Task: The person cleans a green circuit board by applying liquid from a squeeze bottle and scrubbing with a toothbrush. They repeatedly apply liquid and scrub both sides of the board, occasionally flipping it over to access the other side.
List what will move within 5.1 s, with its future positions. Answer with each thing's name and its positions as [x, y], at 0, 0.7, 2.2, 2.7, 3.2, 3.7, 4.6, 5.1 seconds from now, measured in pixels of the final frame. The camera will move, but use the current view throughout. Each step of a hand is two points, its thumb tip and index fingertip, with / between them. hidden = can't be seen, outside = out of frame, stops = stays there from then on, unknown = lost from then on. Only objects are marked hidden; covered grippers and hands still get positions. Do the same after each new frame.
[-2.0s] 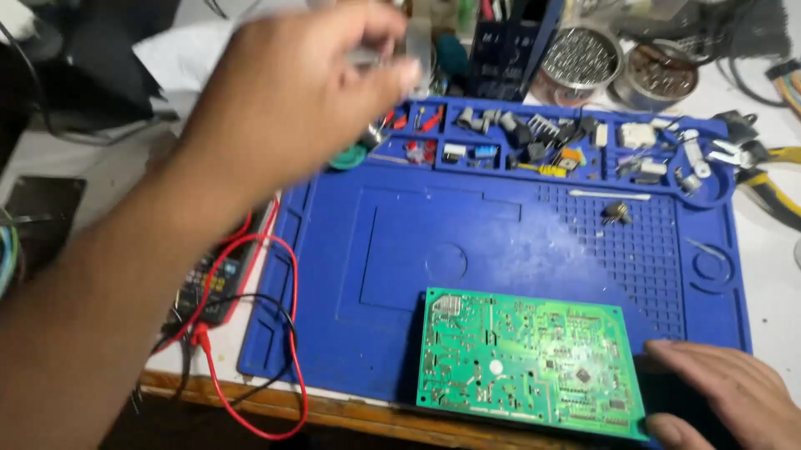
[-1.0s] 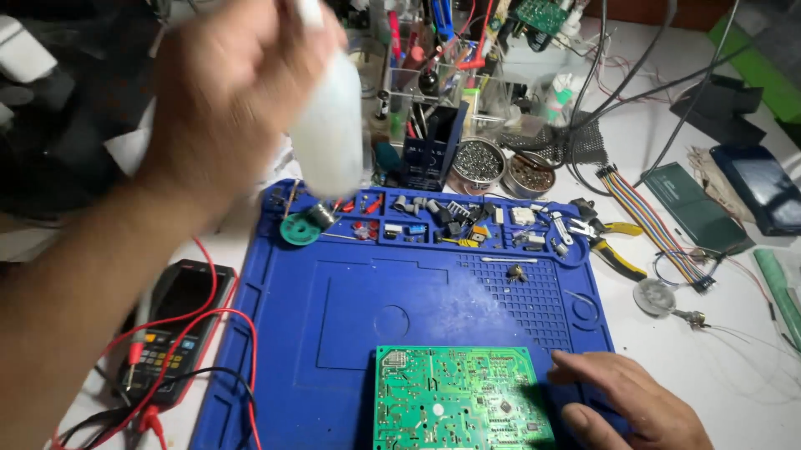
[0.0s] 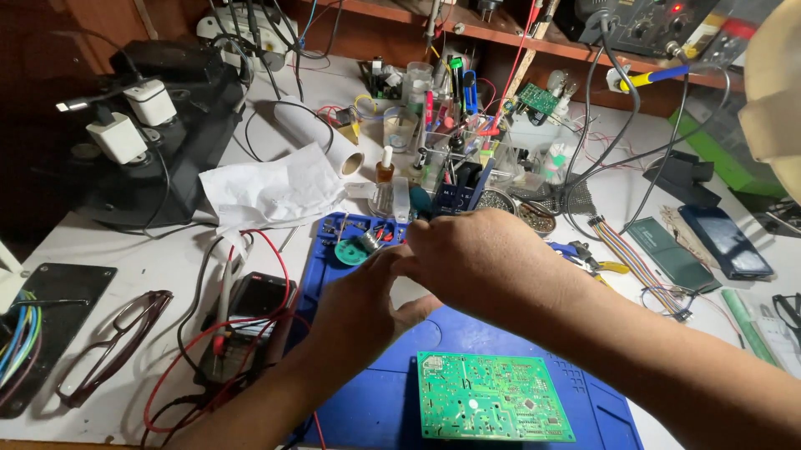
green circuit board: [491, 396] [491, 396] [491, 396] [491, 396] [491, 396] [491, 396] [491, 397] [492, 441]
translucent white squeeze bottle: [408, 290] [411, 286] [400, 287] [454, 356] [496, 382] [502, 371] [382, 321] [382, 321]
purple and white toothbrush: hidden hidden hidden [608, 371] outside [558, 447] [560, 442] [603, 430]
left hand: [434, 305]/[418, 266] [433, 303]/[411, 250] [429, 315]/[404, 251] [461, 396]/[478, 309] [456, 388]/[465, 375] [463, 381]/[462, 363] outside/[499, 380] outside/[491, 383]
right hand: [406, 268]/[425, 268] [455, 273]/[475, 264] unknown

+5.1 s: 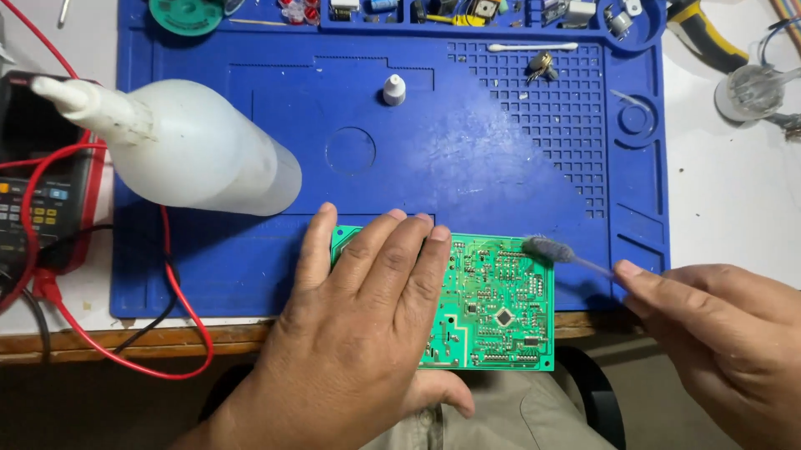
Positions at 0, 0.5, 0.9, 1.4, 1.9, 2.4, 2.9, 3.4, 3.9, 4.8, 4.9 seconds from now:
purple and white toothbrush: [616, 275] [581, 287] [595, 282] [594, 283] [561, 287] [577, 281] [596, 278] [566, 284] [559, 279] [563, 276] [601, 277]
left hand: [483, 413]/[440, 232] [480, 386]/[451, 244] [475, 379]/[460, 249] [477, 376]/[459, 256] [481, 375]/[457, 259] [486, 375]/[455, 261] [480, 378]/[458, 261] [483, 373]/[457, 260] stops
right hand: [631, 310]/[617, 267] [621, 319]/[587, 275] [616, 320]/[593, 277] [617, 314]/[591, 272] [594, 313]/[569, 277] [613, 310]/[585, 269] [619, 299]/[589, 264] [601, 304]/[570, 267] [601, 297]/[572, 265] [601, 299]/[570, 261] [627, 303]/[592, 263]

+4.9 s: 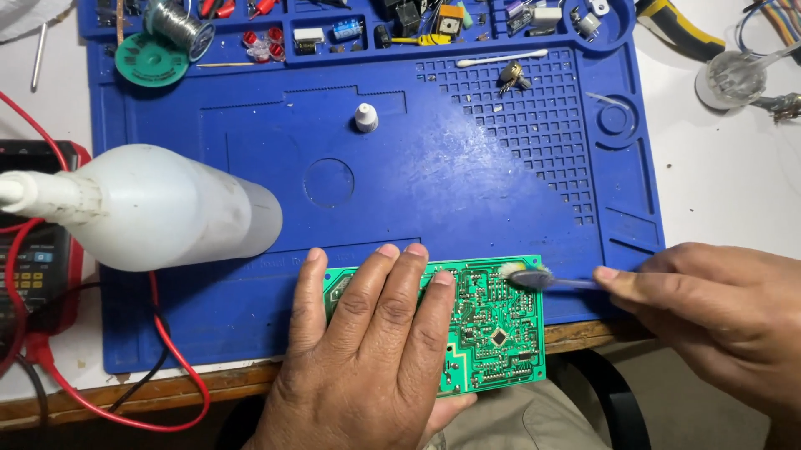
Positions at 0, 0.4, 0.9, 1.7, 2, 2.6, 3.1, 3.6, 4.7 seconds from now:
purple and white toothbrush: [596, 285] [576, 282] [592, 307] [591, 310] [608, 298] [583, 308] [564, 312] [610, 250] [618, 294]
right hand: [625, 310]/[585, 271] [598, 304]/[571, 271] [621, 329]/[582, 290] [624, 329]/[585, 292] [641, 333]/[598, 291] [627, 323]/[591, 284] [607, 328]/[569, 291] [625, 297]/[597, 256] [626, 315]/[620, 283]

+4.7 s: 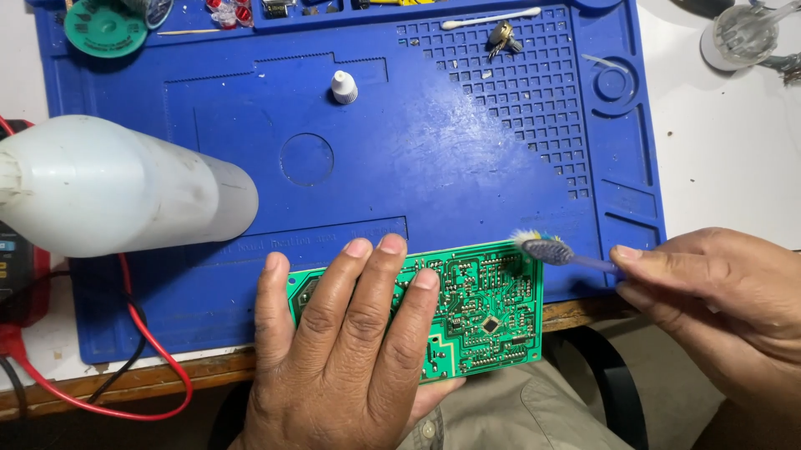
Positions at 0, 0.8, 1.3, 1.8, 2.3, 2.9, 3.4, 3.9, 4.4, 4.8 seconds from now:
green circuit board: [423, 316] [422, 319] [422, 315] [425, 314] [418, 284] [406, 275] [406, 275] [415, 274] [390, 271] [393, 275]
purple and white toothbrush: [616, 267] [618, 249] [567, 278] [593, 259] [569, 259] [571, 257] [603, 149] stops
thin clear plastic stick: [607, 63] [607, 63] [607, 63] [607, 63] [607, 63] [607, 63] [611, 52] [601, 30] [546, 152] [485, 287]
left hand: [488, 371]/[424, 276] [487, 372]/[428, 279] [485, 364]/[434, 278] [488, 362]/[433, 270] [447, 377]/[428, 237] [211, 225]/outside [397, 402]/[379, 373] [434, 344]/[430, 323] [498, 315]/[486, 309] [460, 304]/[450, 326]
right hand: [624, 290]/[617, 256] [629, 275]/[631, 239] [602, 306]/[574, 259] [606, 297]/[577, 256] [602, 300]/[569, 254] [601, 294]/[573, 248] [635, 71]/[633, 47] [627, 37]/[623, 28] [530, 314]/[527, 307] [497, 313]/[495, 284]

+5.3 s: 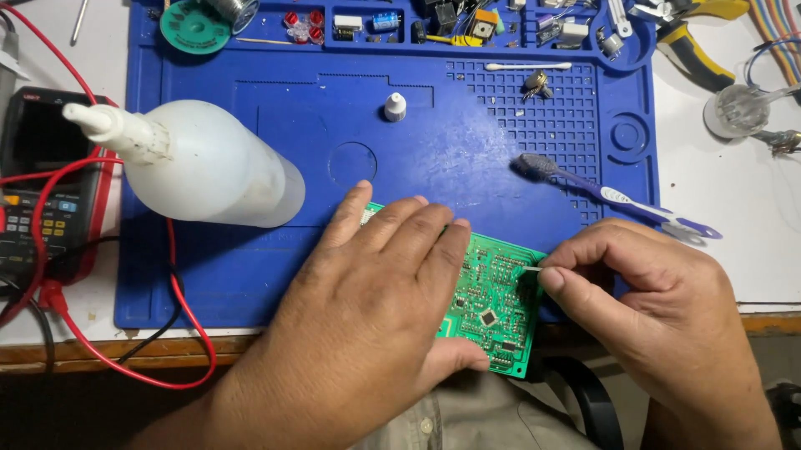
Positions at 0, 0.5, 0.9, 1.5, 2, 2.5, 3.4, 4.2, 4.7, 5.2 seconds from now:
green circuit board: [444, 291] [449, 294] [441, 294] [440, 289] [440, 288] [444, 284] [448, 289] [491, 269] [495, 265] [499, 257]
thin clear plastic stick: [536, 269] [527, 275] [512, 264] [515, 262] [516, 262] [508, 289] [519, 267] [505, 243] [496, 241] hidden
left hand: [485, 370]/[463, 225] [485, 368]/[479, 236] [483, 371]/[477, 235] [482, 369]/[476, 231] [486, 366]/[476, 228] [495, 312]/[472, 276] [464, 292]/[425, 269] [473, 261]/[452, 276] [462, 265]/[452, 279] [462, 267]/[453, 286]
right hand: [547, 277]/[553, 288] [540, 280]/[548, 301] [535, 267]/[539, 289] [540, 269]/[546, 289] [537, 267]/[545, 289] [509, 290]/[522, 284] [534, 273]/[536, 280] [523, 244]/[525, 261] [519, 243]/[517, 263] [527, 243]/[521, 262]

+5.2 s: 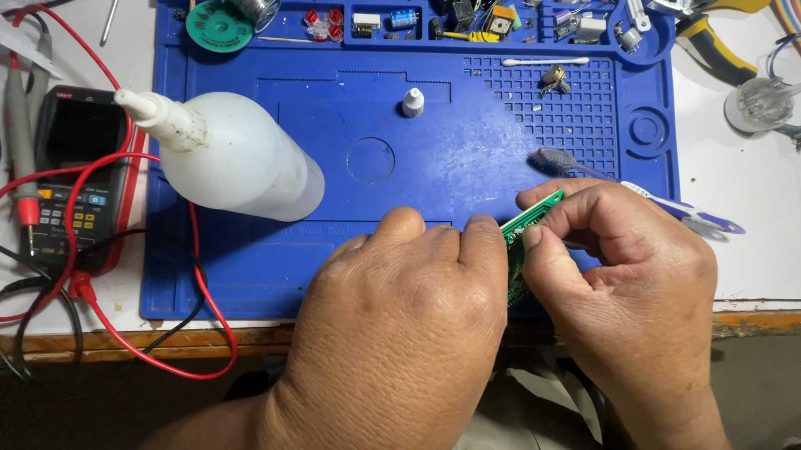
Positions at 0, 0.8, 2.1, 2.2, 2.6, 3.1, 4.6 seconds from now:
green circuit board: [514, 250] [516, 248] [517, 249] [517, 249] [517, 251] [514, 251] [454, 271]
purple and white toothbrush: [636, 190] [636, 190] [636, 190] [636, 190] [636, 190] [636, 190] [636, 215]
left hand: [480, 258]/[471, 276] [482, 257]/[475, 277] [481, 258]/[475, 278] [486, 256]/[476, 277] [485, 255]/[474, 277] [489, 257]/[474, 271] [267, 213]/[63, 108]
right hand: [544, 234]/[538, 253] [540, 232]/[534, 247] [539, 229]/[536, 245] [541, 227]/[538, 244] [543, 227]/[540, 245] [543, 231]/[539, 250] [642, 226]/[639, 202]

